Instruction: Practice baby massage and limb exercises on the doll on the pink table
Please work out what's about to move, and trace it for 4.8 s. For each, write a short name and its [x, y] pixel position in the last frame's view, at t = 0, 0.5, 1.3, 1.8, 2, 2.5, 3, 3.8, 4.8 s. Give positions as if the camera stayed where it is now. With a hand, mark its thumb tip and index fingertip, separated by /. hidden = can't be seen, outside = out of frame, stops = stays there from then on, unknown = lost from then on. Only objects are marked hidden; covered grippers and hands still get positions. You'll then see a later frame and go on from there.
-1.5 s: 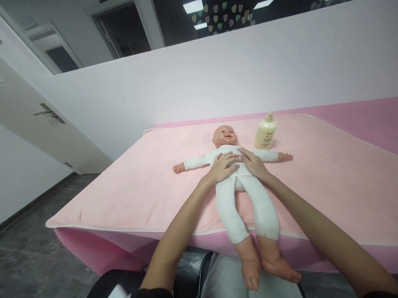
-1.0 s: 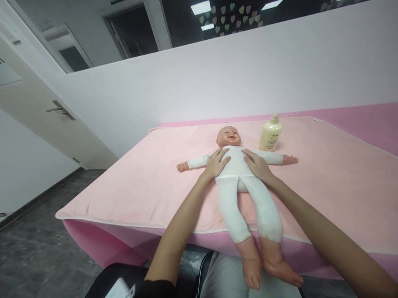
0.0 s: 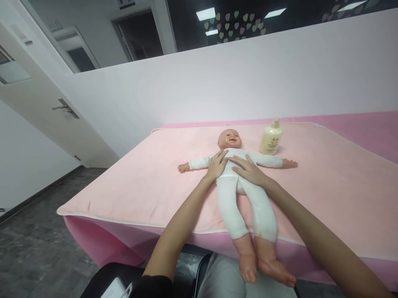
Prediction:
left hand: [227, 158]/[228, 151] [229, 162]/[235, 158] [230, 161]/[233, 156] [226, 158]/[227, 151] [227, 158]/[227, 151] [227, 158]/[227, 151] [227, 158]/[227, 152] [235, 165]/[240, 159] [228, 159]/[229, 152]
right hand: [231, 167]/[226, 159] [241, 160]/[240, 152] [242, 160]/[241, 153] [235, 173]/[230, 171] [235, 172]/[229, 169] [235, 166]/[231, 161] [241, 161]/[240, 153] [245, 159]/[241, 152] [231, 172]/[225, 171]

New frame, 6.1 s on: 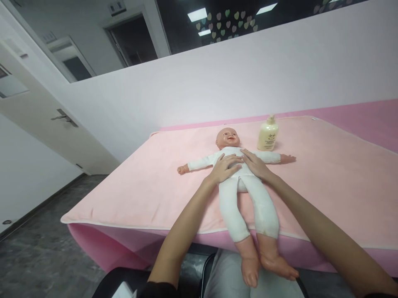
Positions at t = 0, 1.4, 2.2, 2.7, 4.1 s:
left hand: [241, 166]/[244, 162] [199, 156]/[198, 160] [172, 162]/[176, 158] [212, 154]/[205, 146] [203, 154]/[182, 150]
right hand: [242, 155]/[238, 150] [266, 151]/[270, 156] [294, 147]/[291, 146] [262, 151]/[275, 142] [268, 150]/[289, 141]

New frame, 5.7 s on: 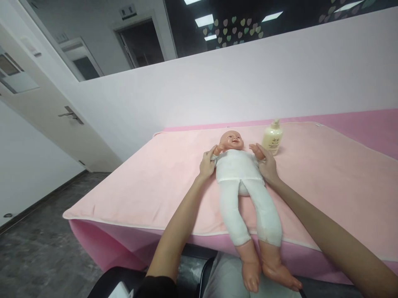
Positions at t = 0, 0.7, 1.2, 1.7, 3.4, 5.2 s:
left hand: [214, 159]/[216, 146] [219, 160]/[218, 146] [195, 148]/[203, 151] [221, 156]/[218, 146] [211, 158]/[203, 145] unknown
right hand: [260, 161]/[256, 144] [259, 161]/[253, 148] [281, 155]/[286, 150] [255, 157]/[260, 142] [278, 152]/[291, 147] [251, 158]/[251, 142]

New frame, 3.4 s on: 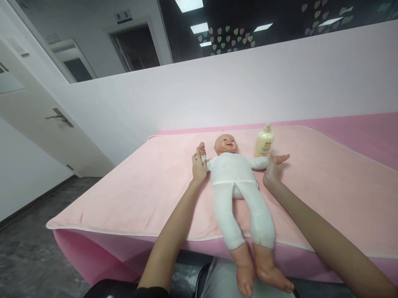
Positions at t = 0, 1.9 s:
right hand: [270, 155]/[282, 150] [244, 161]/[244, 146]

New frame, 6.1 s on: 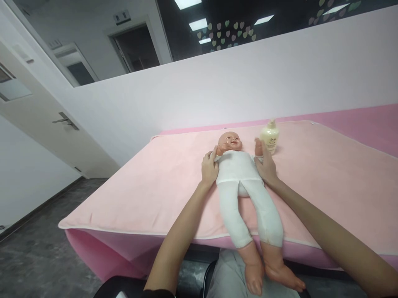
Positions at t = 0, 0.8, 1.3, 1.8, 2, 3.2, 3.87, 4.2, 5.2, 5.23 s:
left hand: [214, 163]/[215, 147] [218, 157]/[214, 147] [198, 155]/[198, 155] [213, 158]/[207, 145] [216, 162]/[224, 149] unknown

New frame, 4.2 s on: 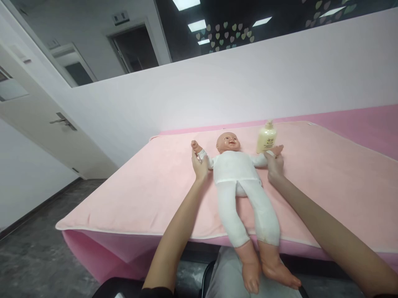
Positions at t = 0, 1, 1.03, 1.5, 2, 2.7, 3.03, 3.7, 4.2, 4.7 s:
left hand: [207, 155]/[197, 145] [214, 161]/[214, 147] [214, 161]/[213, 146] unknown
right hand: [264, 152]/[271, 143] [252, 159]/[254, 145] [253, 159]/[255, 145] [267, 154]/[269, 151] [253, 163]/[246, 150] [251, 162]/[247, 152] [260, 158]/[263, 151] [274, 156]/[283, 151] [283, 157]/[293, 153] [282, 158]/[294, 152]

